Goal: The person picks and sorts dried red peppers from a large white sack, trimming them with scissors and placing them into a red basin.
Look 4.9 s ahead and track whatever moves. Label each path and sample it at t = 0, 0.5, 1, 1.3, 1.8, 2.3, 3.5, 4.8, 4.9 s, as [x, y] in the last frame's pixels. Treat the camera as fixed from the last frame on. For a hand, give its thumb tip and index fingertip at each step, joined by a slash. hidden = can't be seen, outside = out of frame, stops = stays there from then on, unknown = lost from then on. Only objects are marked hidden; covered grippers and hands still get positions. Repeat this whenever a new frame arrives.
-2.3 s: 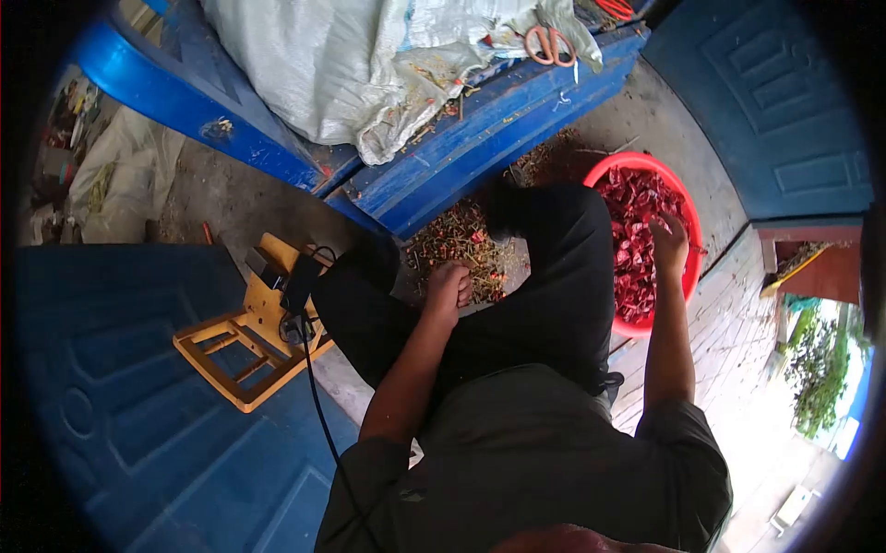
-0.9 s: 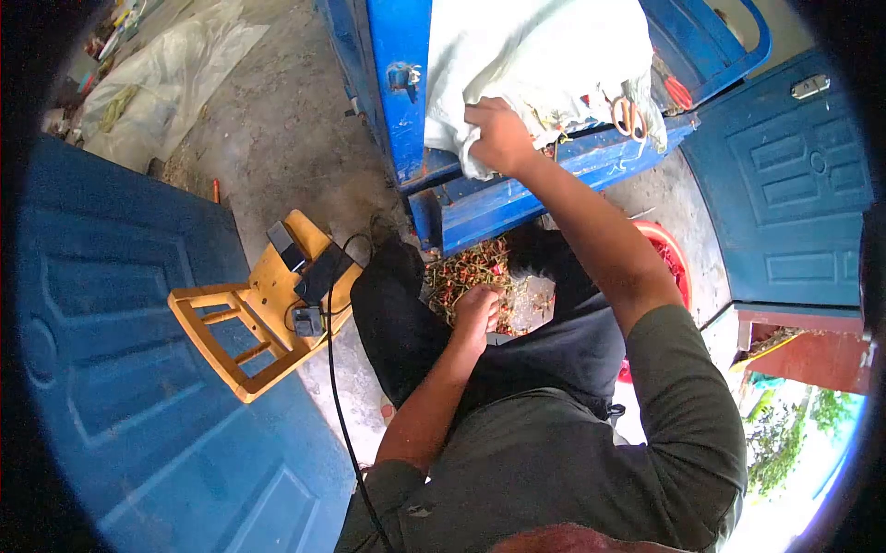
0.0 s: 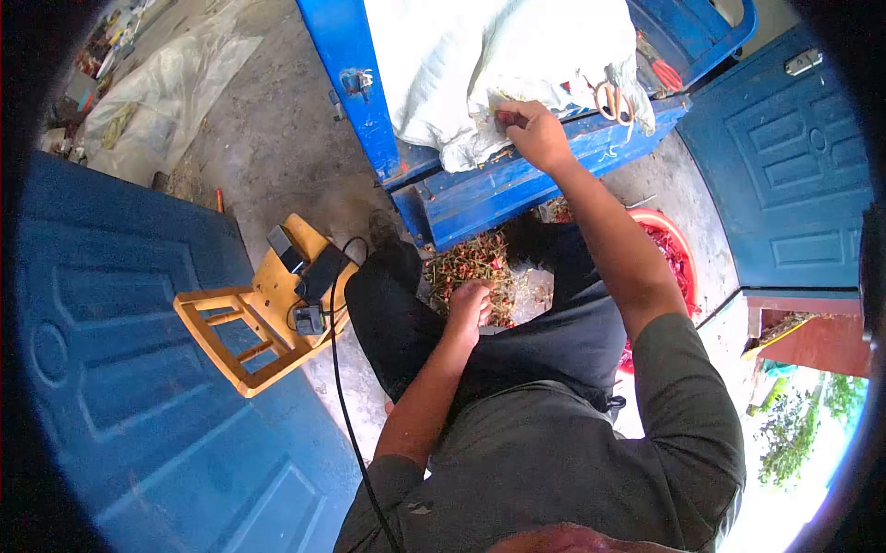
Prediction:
dried red pepper: [509, 119] [518, 142] [489, 309] [480, 311] [486, 300] [489, 289] [506, 269] [635, 286] hidden
left hand: [487, 290]/[492, 287] [488, 287]/[492, 285] [483, 286]/[492, 283] [468, 282]/[478, 282] [475, 291]/[484, 294] [480, 283]/[488, 288] [501, 266]/[501, 270] [507, 284]/[510, 284] [499, 287]/[502, 287]
right hand: [512, 126]/[505, 107] [523, 148]/[520, 135] [495, 324]/[491, 308] [491, 322]/[488, 306] [494, 304]/[498, 300] [495, 287]/[494, 289] [512, 252]/[504, 258] [638, 297]/[641, 293] [624, 311]/[630, 308]

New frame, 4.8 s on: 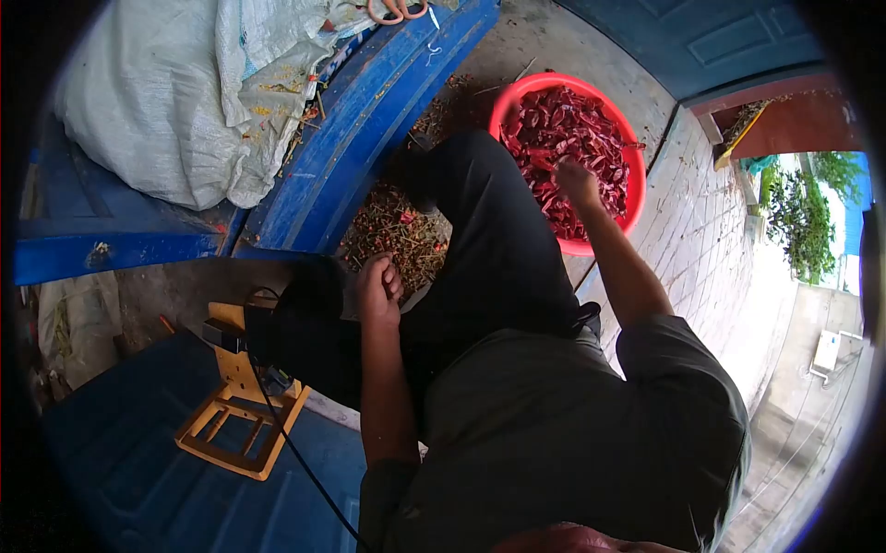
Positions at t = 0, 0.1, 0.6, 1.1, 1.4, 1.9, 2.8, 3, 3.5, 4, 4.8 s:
large white woven sack: [187, 90] [187, 90] [187, 90] [187, 90] [187, 90] [187, 90] [187, 90] [187, 90] [187, 90] [232, 62] outside
left hand: [384, 257]/[389, 254] [381, 264]/[386, 260] [394, 247]/[395, 247] [414, 234]/[413, 236] [418, 228]/[417, 235] [397, 258]/[398, 261] [420, 222]/[418, 231] unknown
right hand: [553, 175]/[556, 168] [549, 196]/[555, 188] [538, 158]/[546, 134] [534, 114]/[555, 96] [533, 169]/[544, 145] [574, 159]/[582, 145] [544, 196]/[549, 178] [546, 206]/[549, 188] [508, 109]/[507, 94] [218, 116]/[231, 108] [195, 74]/[182, 66]

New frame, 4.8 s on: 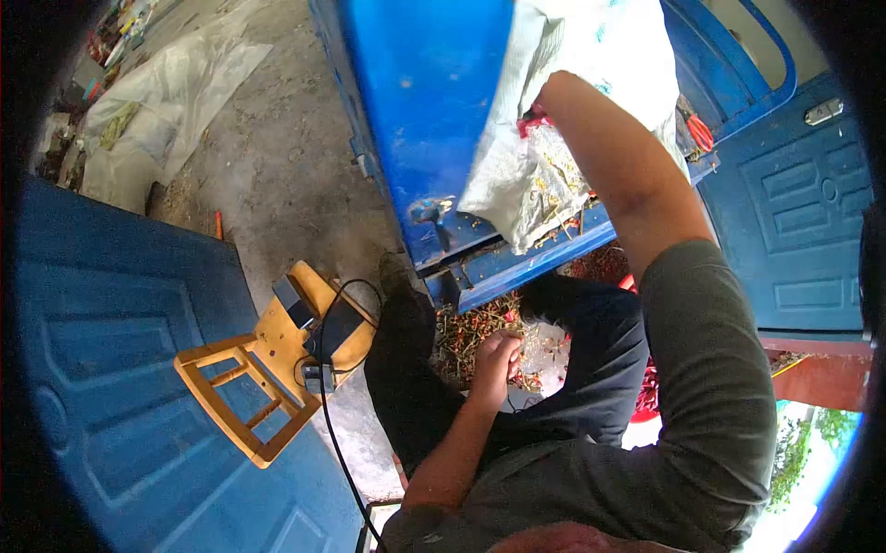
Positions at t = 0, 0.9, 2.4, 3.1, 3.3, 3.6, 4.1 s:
large white woven sack: [581, 66] [558, 106] stops
dried red pepper: hidden hidden [624, 291] [523, 398] [514, 396] [505, 395] [506, 384]
left hand: [515, 341]/[518, 340] [514, 353]/[518, 352] [526, 362]/[527, 363] [516, 370]/[519, 371] [507, 365]/[511, 368] [504, 367]/[508, 368] [502, 371]/[506, 372]
right hand: [477, 68]/[467, 47] [541, 156]/[532, 117] [635, 274]/[625, 272] [539, 387]/[533, 381] [537, 397]/[527, 388] [518, 394]/[514, 382] [516, 375]/[520, 370]

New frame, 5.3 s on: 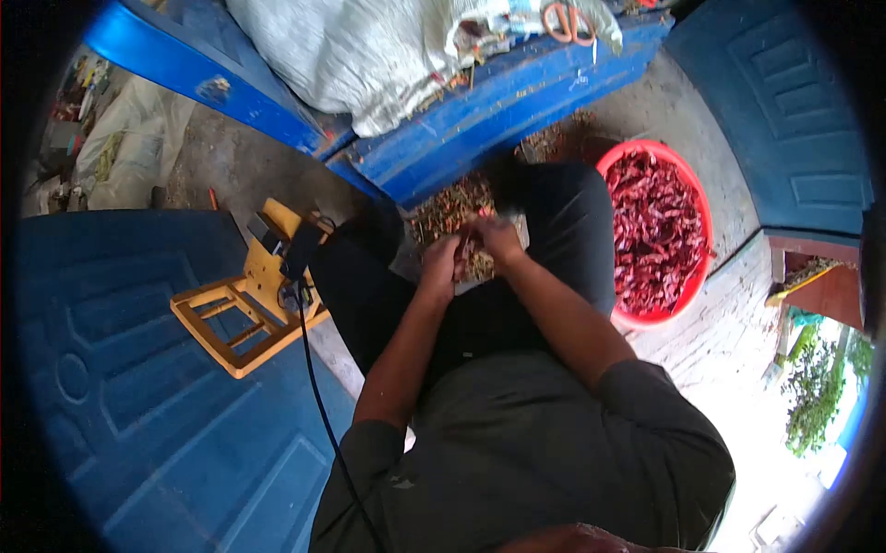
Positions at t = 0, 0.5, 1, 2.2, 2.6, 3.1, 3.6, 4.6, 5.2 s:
large white woven sack: [381, 44] [381, 44] [381, 44] [381, 44] [381, 44] [381, 44] [381, 44] [384, 37] [365, 36]
dried red pepper: [464, 245] [456, 240] [486, 224] hidden hidden hidden hidden hidden hidden
dried red pepper: hidden hidden hidden [486, 37] [517, 50] hidden hidden hidden hidden
dried red pepper: hidden hidden hidden hidden hidden hidden hidden [425, 73] [496, 94]
right hand: [473, 215]/[466, 228] [488, 208]/[491, 212] [498, 217]/[499, 207] [496, 44]/[496, 35] [523, 53]/[517, 44] [661, 177]/[652, 171] [486, 49]/[490, 41] [419, 58]/[440, 45] [509, 92]/[509, 83]

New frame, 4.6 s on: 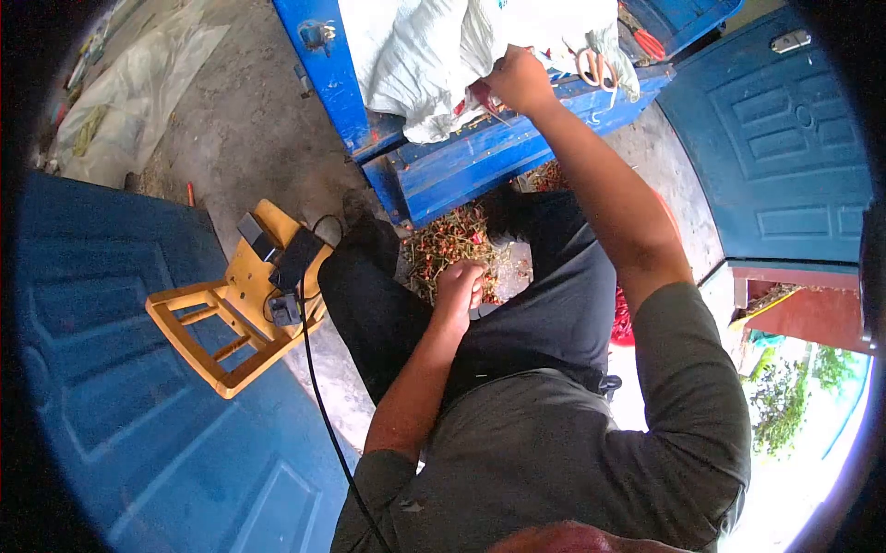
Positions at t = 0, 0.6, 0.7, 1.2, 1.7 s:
dried red pepper: [480, 93] [559, 127] [599, 148] hidden hidden
right hand: [481, 77]/[499, 69] [572, 128]/[572, 120] [607, 152]/[608, 147] [576, 131]/[578, 117] [496, 74]/[506, 54]

